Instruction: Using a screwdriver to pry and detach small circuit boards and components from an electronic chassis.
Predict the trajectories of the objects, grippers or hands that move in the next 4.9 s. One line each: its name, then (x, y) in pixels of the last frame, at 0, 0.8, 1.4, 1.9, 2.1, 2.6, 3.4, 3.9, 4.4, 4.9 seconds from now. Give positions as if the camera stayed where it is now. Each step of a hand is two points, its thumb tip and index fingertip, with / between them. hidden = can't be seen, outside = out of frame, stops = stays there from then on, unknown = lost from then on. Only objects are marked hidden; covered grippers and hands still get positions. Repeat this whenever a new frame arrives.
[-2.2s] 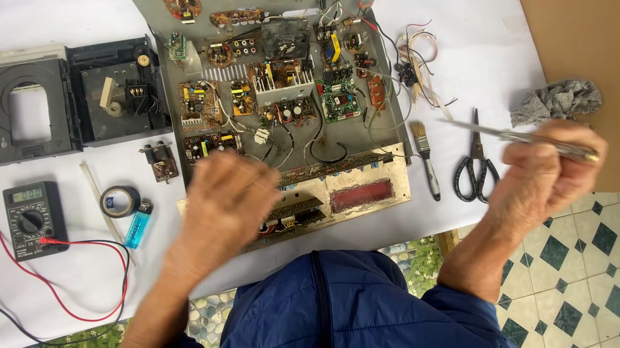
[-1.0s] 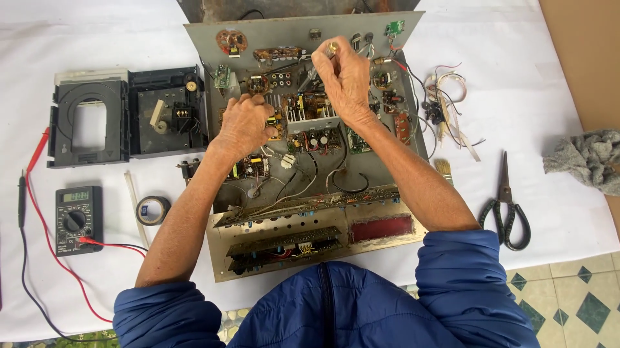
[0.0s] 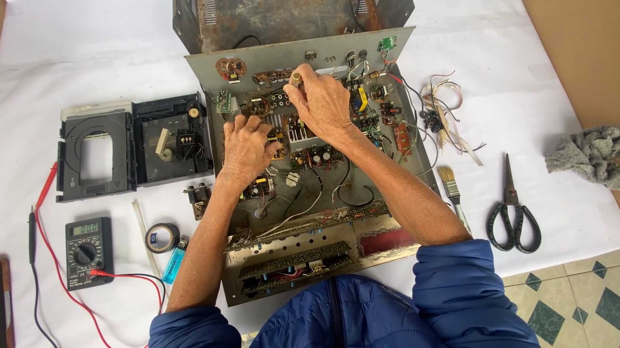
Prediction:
clear-handled tester screwdriver: (284, 89) (285, 92) (279, 104) (278, 111) (279, 112) (282, 109) (284, 107) stops
left hand: (277, 147)/(266, 130) (272, 145)/(268, 129) (279, 161)/(268, 137) (278, 161)/(272, 140) (279, 161)/(272, 139) (274, 159)/(273, 141) (272, 152)/(273, 140) stops
right hand: (289, 84)/(299, 85) (290, 91)/(295, 88) (275, 103)/(278, 104) (273, 114)/(276, 113) (272, 116)/(276, 112) (276, 109)/(278, 110) (278, 105)/(283, 109) stops

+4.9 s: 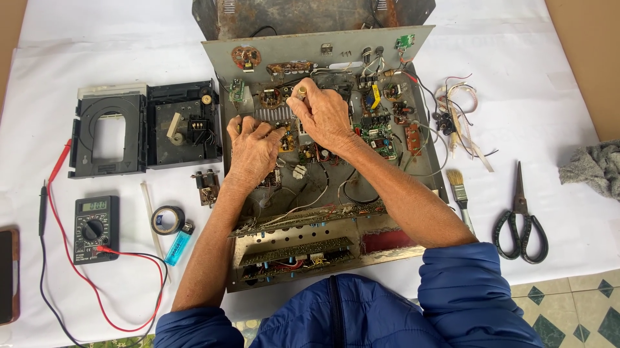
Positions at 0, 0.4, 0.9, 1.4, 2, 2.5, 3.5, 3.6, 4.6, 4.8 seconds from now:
left hand: (277, 142)/(282, 133) (273, 144)/(282, 134) (270, 146)/(281, 134) (269, 145)/(282, 133) (270, 146)/(282, 133) (283, 141)/(283, 132) (273, 144)/(283, 133) (273, 144)/(283, 133) (286, 151)/(282, 133) (287, 150)/(283, 132)

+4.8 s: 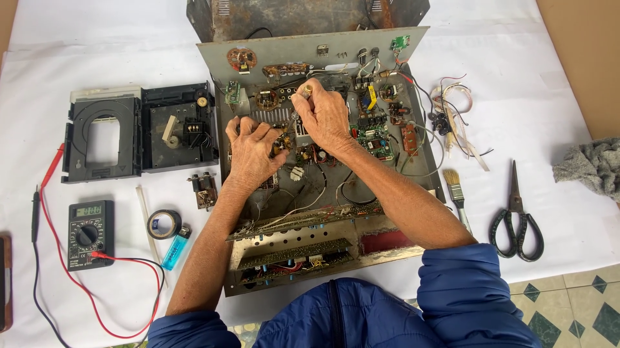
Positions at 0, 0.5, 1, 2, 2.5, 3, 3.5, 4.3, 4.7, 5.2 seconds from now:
clear-handled tester screwdriver: (301, 95) (306, 87) (291, 95) (292, 81) (297, 81) stops
left hand: (284, 151)/(279, 134) (284, 151)/(279, 134) (282, 145)/(278, 135) (273, 133)/(269, 130) (273, 115)/(254, 92) (266, 115)/(256, 95) (266, 114)/(256, 96) (259, 107)/(256, 99) (265, 114)/(257, 92) (257, 106)/(255, 90)
right hand: (297, 91)/(298, 99) (299, 85)/(300, 87) (293, 91)/(293, 87) (306, 73)/(304, 72) (312, 72)/(311, 71) (310, 75)/(309, 72) (310, 75)/(309, 74) (308, 76)/(309, 76) stops

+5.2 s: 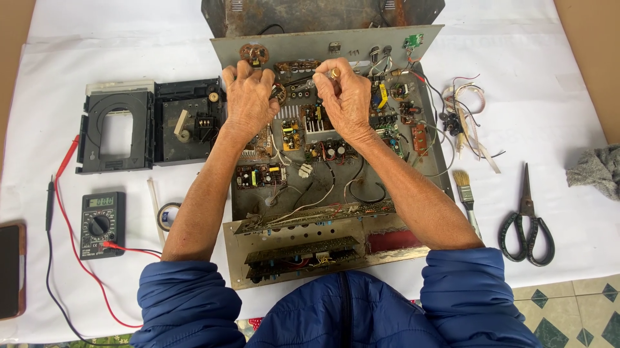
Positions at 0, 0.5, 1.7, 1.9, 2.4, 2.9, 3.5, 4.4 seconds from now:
clear-handled tester screwdriver: (310, 79) (302, 88) (289, 99) (292, 92) (331, 91) (317, 83) (312, 80) (322, 116)
small round circuit board with green underside: (277, 93) (262, 75) (246, 80) (244, 81) (241, 83) (238, 87) (238, 87) (276, 122)
left hand: (267, 102)/(265, 85) (261, 88)/(249, 76) (245, 84)/(239, 79) (239, 84)/(244, 71) (236, 87)/(241, 73) (230, 93)/(235, 80) (232, 93)/(235, 80) (258, 119)/(284, 124)
right hand: (317, 74)/(317, 73) (302, 87)/(303, 84) (288, 101)/(286, 94) (290, 93)/(289, 90) (289, 94)/(286, 101) (277, 103)/(278, 102) (278, 100)/(277, 105) (310, 118)/(316, 114)

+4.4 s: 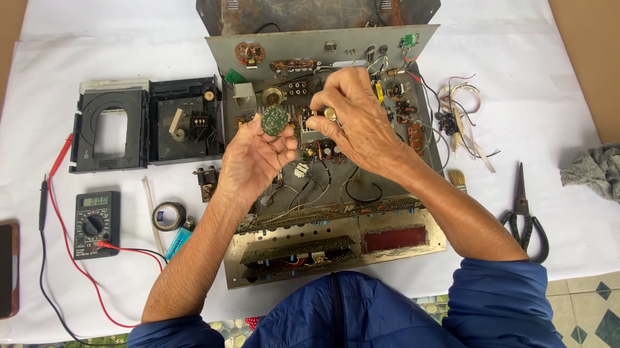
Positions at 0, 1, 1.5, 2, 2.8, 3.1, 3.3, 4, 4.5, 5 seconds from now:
clear-handled tester screwdriver: (321, 114) (335, 132) (353, 138) (344, 143) (344, 161) (354, 175) (351, 182) (328, 197) (322, 201) (324, 202)
small round circuit board with green underside: (274, 120) (285, 125) (292, 120) (295, 126) (296, 145) (298, 153) (301, 160) (293, 166) (289, 167) (288, 167)
left hand: (257, 116)/(282, 122) (289, 129)/(283, 112) (281, 119)/(286, 111) (280, 121)/(296, 111) (289, 148)/(301, 123) (288, 157)/(303, 131) (292, 165)/(306, 138) (279, 168)/(294, 147) (275, 171)/(288, 151) (273, 173)/(285, 153)
right hand: (308, 116)/(315, 112) (351, 134)/(344, 124) (367, 144)/(365, 138) (356, 154)/(351, 146) (364, 175)/(349, 166) (363, 190)/(359, 183) (358, 194)/(359, 189) (326, 211)/(326, 206) (320, 214)/(318, 208) (324, 215)/(322, 210)

